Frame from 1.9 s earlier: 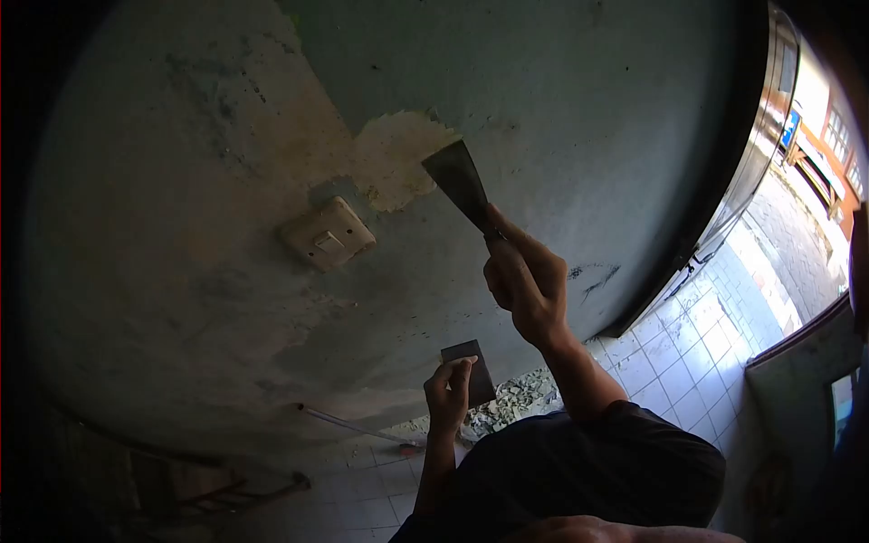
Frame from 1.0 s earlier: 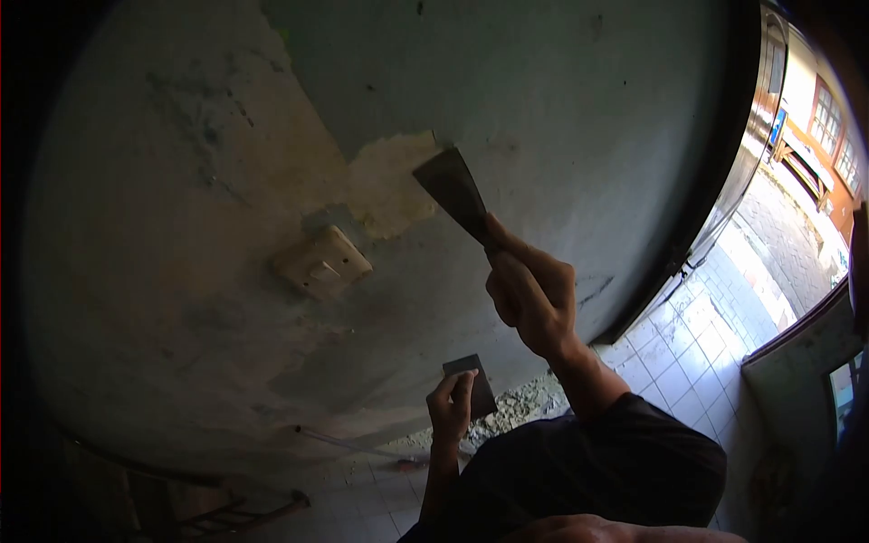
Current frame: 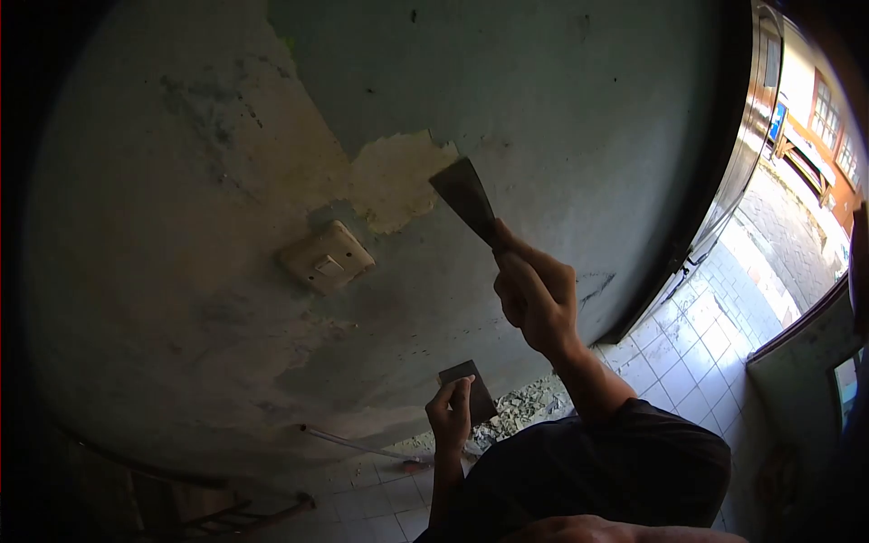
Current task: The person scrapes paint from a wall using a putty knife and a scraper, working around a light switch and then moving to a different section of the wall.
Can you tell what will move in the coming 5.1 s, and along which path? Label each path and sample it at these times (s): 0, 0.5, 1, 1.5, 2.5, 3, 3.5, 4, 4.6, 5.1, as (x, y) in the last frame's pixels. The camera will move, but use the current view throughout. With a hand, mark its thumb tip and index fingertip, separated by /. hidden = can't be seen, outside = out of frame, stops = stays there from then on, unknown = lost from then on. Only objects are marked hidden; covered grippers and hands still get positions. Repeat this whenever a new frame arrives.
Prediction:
putty knife with handle: (477, 212) (475, 212) (469, 202) (473, 209) (501, 205) (499, 175) (505, 197) stops
flat rectangular scraper: (470, 392) (477, 394) (479, 394) (480, 396) (480, 390) (453, 264) (452, 250) stops
left hand: (464, 380)/(469, 378) (471, 382)/(476, 382) (473, 380)/(478, 378) (475, 383)/(478, 379) (478, 379)/(480, 375) (467, 276)/(462, 258) (469, 265)/(461, 240) stops
right hand: (511, 248)/(494, 216) (511, 255)/(490, 221) (509, 249)/(488, 216) (512, 253)/(493, 218) (524, 250)/(502, 233) (524, 227)/(503, 211) (527, 242)/(506, 226) stops

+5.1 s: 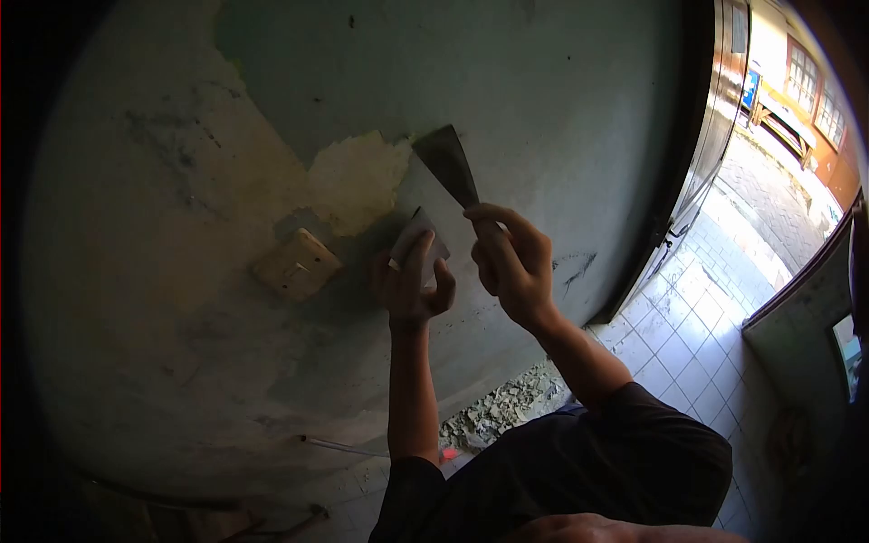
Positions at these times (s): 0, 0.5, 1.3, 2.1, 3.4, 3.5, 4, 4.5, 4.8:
putty knife with handle: (459, 183) (445, 177) (428, 166) (440, 194) (423, 265) (410, 264) (390, 244) (378, 244) (364, 233)
flat rectangular scraper: (420, 242) (418, 245) (421, 244) (418, 242) (438, 273) (427, 275) (416, 250) (404, 256) (395, 244)
left hand: (439, 261)/(425, 236) (433, 262)/(422, 235) (438, 261)/(431, 234) (437, 259)/(430, 234) (425, 274)/(438, 289) (411, 275)/(424, 290) (385, 260)/(407, 262) (378, 262)/(401, 258) (369, 256)/(393, 255)
right hand: (488, 229)/(469, 219) (471, 221)/(454, 208) (461, 213)/(440, 200) (480, 224)/(460, 190) (459, 324)/(452, 282) (449, 330)/(441, 284) (441, 307)/(425, 265) (416, 303)/(417, 288) (407, 298)/(396, 267)

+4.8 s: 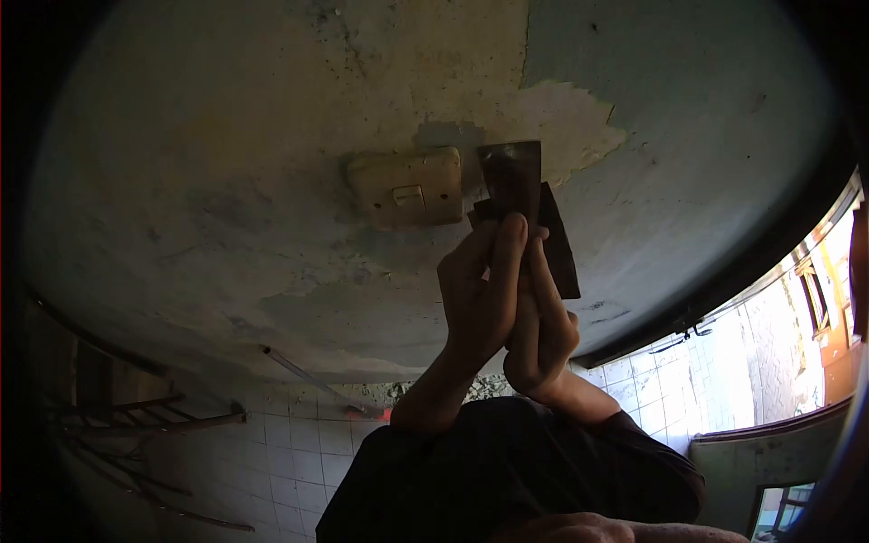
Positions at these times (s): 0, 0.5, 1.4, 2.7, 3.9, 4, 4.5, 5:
putty knife with handle: (515, 201) (516, 223) (506, 220) (515, 216) (499, 232) stops
flat rectangular scraper: (547, 235) (548, 253) (540, 254) (547, 248) (530, 262) stops
left hand: (516, 232)/(531, 242) (514, 237)/(537, 249) (503, 240)/(520, 253) (516, 230)/(533, 243) (495, 248)/(511, 269) (496, 247)/(510, 269) (497, 249)/(512, 261) (491, 246)/(505, 268)
right hand: (525, 296)/(529, 257) (526, 301)/(532, 279) (516, 312)/(524, 274) (530, 305)/(535, 258) (509, 320)/(518, 275) (505, 316)/(516, 272) stops

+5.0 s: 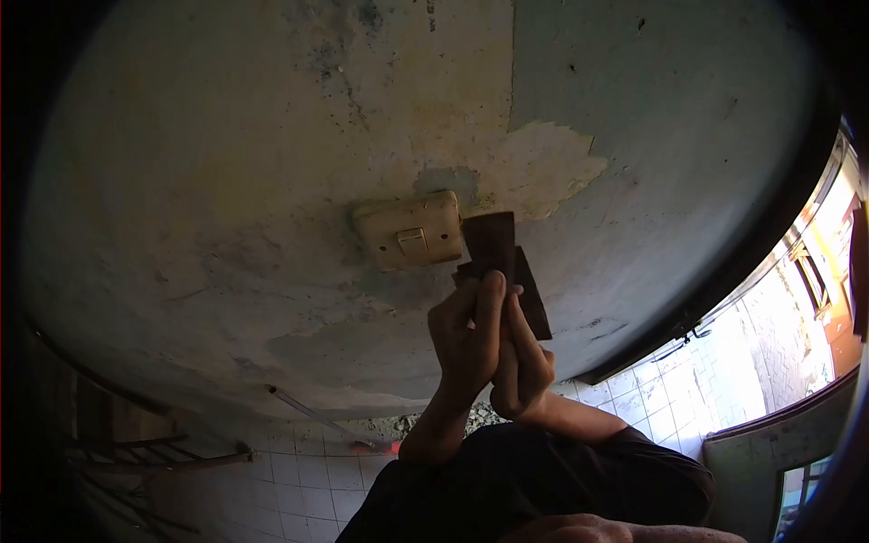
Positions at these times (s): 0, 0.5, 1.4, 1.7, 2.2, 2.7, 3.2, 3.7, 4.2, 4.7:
putty knife with handle: (493, 259) (511, 245) (506, 235) (502, 232) (497, 238) (495, 251) (511, 237) (506, 219) (505, 236) (499, 210)
flat rectangular scraper: (525, 285) (543, 278) (543, 272) (538, 272) (536, 277) (535, 284) (548, 276) (546, 265) (543, 280) (544, 259)
left hand: (490, 277)/(504, 296) (509, 265)/(524, 283) (506, 257)/(525, 273) (501, 256)/(523, 274) (498, 263)/(516, 277) (493, 262)/(514, 275) (511, 255)/(531, 271) (505, 238)/(526, 255) (506, 249)/(523, 261) (500, 232)/(525, 248)
right hand: (505, 339)/(513, 300) (533, 338)/(537, 284) (521, 330)/(523, 299) (528, 334)/(527, 278) (519, 333)/(525, 284) (519, 334)/(522, 291) (543, 337)/(542, 280) (539, 324)/(536, 262) (539, 330)/(539, 271) (521, 321)/(516, 283)

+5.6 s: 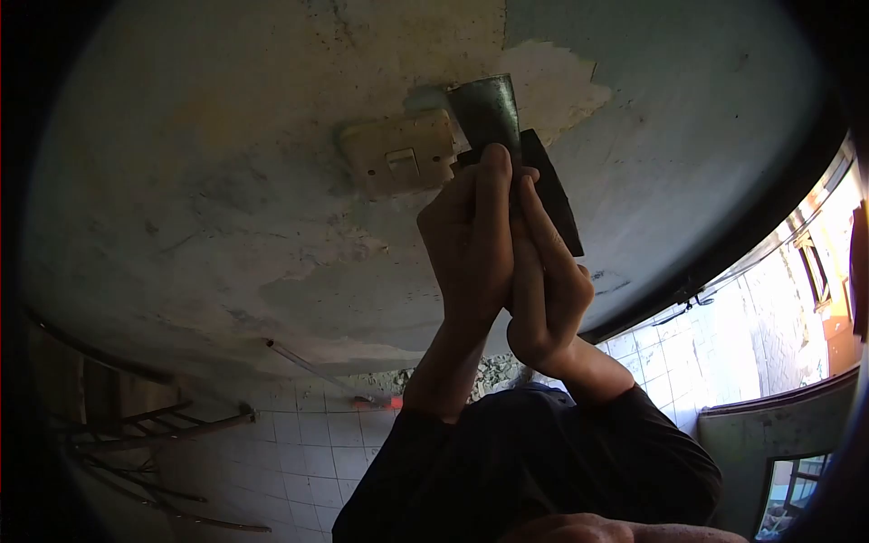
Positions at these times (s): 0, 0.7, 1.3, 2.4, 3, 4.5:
putty knife with handle: (494, 138) (500, 163) (500, 156) (522, 98) (515, 93) (498, 87)
flat rectangular scraper: (543, 189) (546, 209) (552, 200) (601, 107) (602, 101) (580, 93)
left hand: (492, 153)/(524, 185) (498, 174)/(525, 202) (500, 171)/(533, 198) (539, 127)/(578, 110) (538, 124)/(584, 107) (505, 102)/(551, 103)
right hand: (531, 256)/(523, 192) (539, 261)/(540, 202) (539, 255)/(539, 198) (609, 158)/(595, 114) (618, 163)/(600, 114) (602, 155)/(581, 107)

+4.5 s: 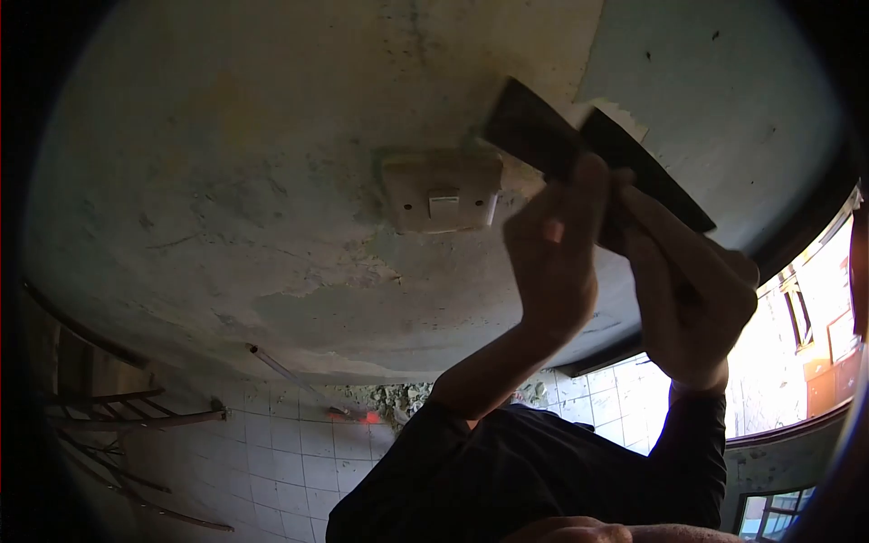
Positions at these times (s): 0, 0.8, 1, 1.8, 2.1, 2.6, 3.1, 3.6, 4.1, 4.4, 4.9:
putty knife with handle: (559, 148) (548, 151) (558, 155) (547, 142) (536, 147) (497, 228) (378, 256) (376, 251) (375, 231) (375, 234) (377, 243)
flat rectangular scraper: (641, 174) (630, 170) (637, 176) (628, 167) (620, 171) (535, 265) (388, 279) (386, 276) (383, 260) (388, 263) (394, 272)
left hand: (568, 169)/(608, 174) (574, 174)/(618, 181) (579, 175)/(618, 185) (569, 162)/(616, 173) (559, 179)/(587, 179) (505, 265)/(525, 277) (370, 279)/(367, 309) (379, 271)/(364, 294) (371, 258)/(373, 280) (372, 264)/(376, 285) (379, 263)/(382, 286)
right hand: (646, 235)/(638, 187) (632, 227)/(619, 180) (642, 227)/(628, 181) (637, 227)/(627, 178) (626, 237)/(610, 186) (530, 338)/(544, 300) (380, 354)/(401, 311) (382, 335)/(394, 284) (376, 318)/(396, 272) (378, 324)/(396, 274) (382, 326)/(397, 273)

